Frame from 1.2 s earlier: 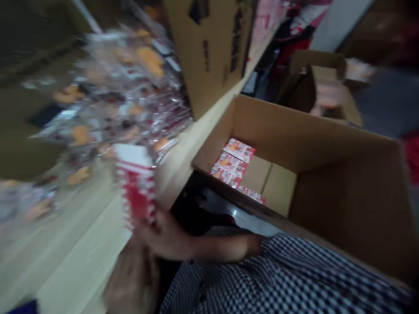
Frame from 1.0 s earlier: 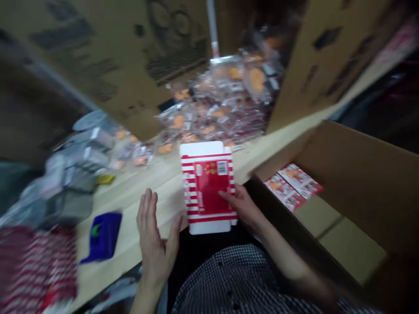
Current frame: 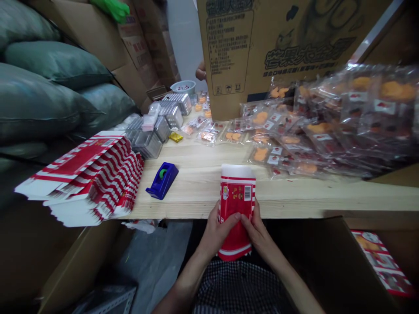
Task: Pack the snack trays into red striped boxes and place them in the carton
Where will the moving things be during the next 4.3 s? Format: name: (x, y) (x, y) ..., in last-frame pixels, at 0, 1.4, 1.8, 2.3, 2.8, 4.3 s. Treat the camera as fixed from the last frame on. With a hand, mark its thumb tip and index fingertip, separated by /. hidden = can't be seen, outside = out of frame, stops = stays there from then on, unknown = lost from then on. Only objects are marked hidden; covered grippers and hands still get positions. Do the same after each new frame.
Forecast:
red and white striped box: (236, 212) (242, 220) (239, 223) (236, 229) (233, 233) (234, 234)
left hand: (238, 214)/(236, 202) (237, 218)/(237, 210) (230, 209)/(230, 202) (223, 212)/(221, 201) (217, 212)/(209, 196) (219, 206)/(219, 196)
right hand: (244, 214)/(249, 191) (254, 219)/(256, 196) (247, 215)/(247, 206) (245, 219)/(243, 210) (251, 216)/(256, 193) (246, 207)/(246, 191)

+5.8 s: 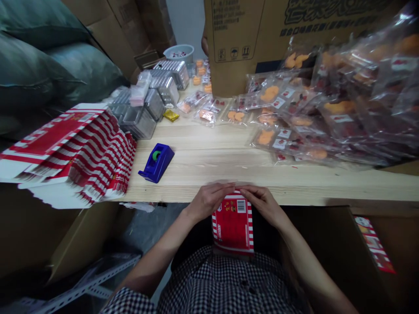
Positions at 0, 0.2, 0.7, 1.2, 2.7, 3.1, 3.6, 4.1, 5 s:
red and white striped box: (233, 222) (233, 224) (233, 223) (229, 225) (233, 228) (242, 214) (238, 215) (241, 221) (239, 231)
left hand: (226, 195)/(238, 190) (222, 193)/(230, 188) (221, 194)/(227, 189) (233, 193)/(240, 190) (217, 207)/(221, 199) (215, 192)/(224, 183) (215, 209)/(225, 203) (218, 216)/(227, 208) (217, 223)/(224, 218)
right hand: (242, 192)/(234, 189) (242, 195)/(235, 190) (242, 194)/(238, 188) (243, 203)/(240, 187) (248, 202)/(245, 197) (274, 199)/(273, 196) (259, 214)/(257, 204) (248, 220)/(245, 204) (248, 226)/(249, 210)

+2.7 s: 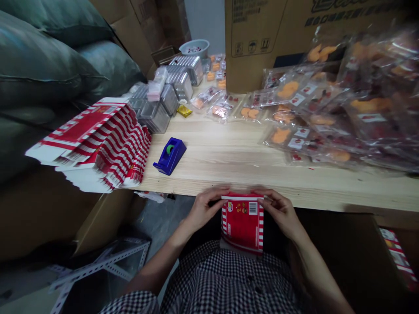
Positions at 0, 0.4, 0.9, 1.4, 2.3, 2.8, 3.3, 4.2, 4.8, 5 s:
red and white striped box: (242, 223) (255, 209) (251, 210) (253, 217) (250, 227) (240, 223) (236, 226) (233, 227) (238, 236) (240, 229)
piece of clear tape: hidden hidden hidden hidden hidden hidden hidden (152, 170) (235, 213) (238, 205)
left hand: (227, 202)/(231, 194) (229, 186)/(238, 177) (227, 202)/(238, 197) (230, 210)/(240, 202) (228, 217)/(235, 212) (219, 189)/(221, 184) (197, 176)/(192, 164) (157, 170)/(157, 174) (217, 205)/(220, 208) (234, 205)/(232, 197)
right hand: (259, 199)/(256, 195) (289, 197)/(289, 194) (272, 211)/(271, 201) (260, 216)/(257, 200) (259, 222)/(260, 207) (261, 205)/(254, 191) (248, 195)/(245, 191) (248, 205)/(245, 200) (246, 213)/(245, 218) (247, 207)/(246, 211)

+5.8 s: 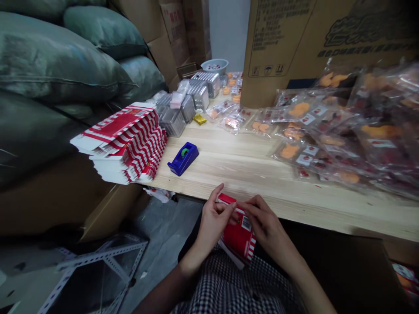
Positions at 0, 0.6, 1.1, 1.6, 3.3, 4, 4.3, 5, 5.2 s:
red and white striped box: (237, 230) (255, 197) (262, 179) (267, 168) hidden (237, 185) (248, 186) (259, 184) (260, 183)
clear wrapped snack tray: (234, 121) (234, 121) (234, 121) (234, 121) (228, 135) (227, 135) (227, 135) (231, 134) (249, 130)
left hand: (237, 203)/(222, 185) (238, 199)/(239, 189) (239, 148)/(238, 144) (243, 163)/(248, 158) (222, 145)/(220, 144) (221, 185)/(225, 163) (231, 183)/(236, 161) (219, 140)/(222, 138) (234, 138)/(237, 139)
right hand: (247, 213)/(233, 203) (301, 198)/(298, 188) (297, 189)/(297, 185) (294, 188)/(297, 180) unknown

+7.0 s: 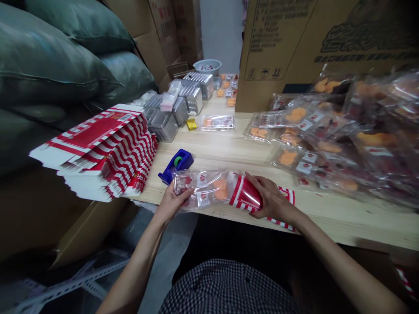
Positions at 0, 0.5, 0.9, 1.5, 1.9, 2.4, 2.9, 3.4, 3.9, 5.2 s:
red and white striped box: (261, 201) (263, 203) (262, 201) (263, 204) (264, 204) (263, 204) (262, 203) (264, 204) (265, 204) (266, 207)
clear wrapped snack tray: (203, 188) (213, 194) (209, 190) (208, 186) (215, 188) (211, 191) (213, 187) (204, 185) (206, 192) (213, 184)
left hand: (197, 190)/(191, 180) (205, 195)/(205, 182) (198, 189)/(205, 175) (197, 182)/(202, 167) (203, 187)/(209, 179) (198, 189)/(210, 174) (201, 183)/(215, 172) (200, 179)/(205, 165) (200, 181)/(209, 171) (207, 175)/(212, 164)
right hand: (253, 211)/(249, 172) (256, 214)/(246, 178) (254, 213)/(245, 178) (255, 213)/(246, 177) (254, 213)/(246, 177) (253, 212)/(246, 176) (253, 212)/(246, 177) (256, 212)/(247, 177) (258, 215)/(246, 180) (259, 220)/(243, 189)

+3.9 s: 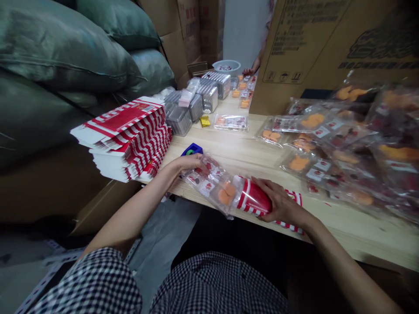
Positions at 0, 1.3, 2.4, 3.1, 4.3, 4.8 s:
red and white striped box: (269, 203) (269, 207) (266, 205) (262, 208) (268, 179) (265, 177)
clear wrapped snack tray: (213, 184) (220, 178) (228, 193) (232, 195) hidden (268, 167)
left hand: (208, 173)/(217, 166) (215, 169)/(220, 160) (232, 186)/(226, 172) (237, 197)/(240, 196) (247, 179)/(237, 156) (252, 176)/(248, 153)
right hand: (261, 214)/(253, 179) (261, 219)/(248, 188) (256, 220)/(247, 187) (253, 221)/(244, 188) (252, 190)/(295, 164) (290, 189)/(297, 173)

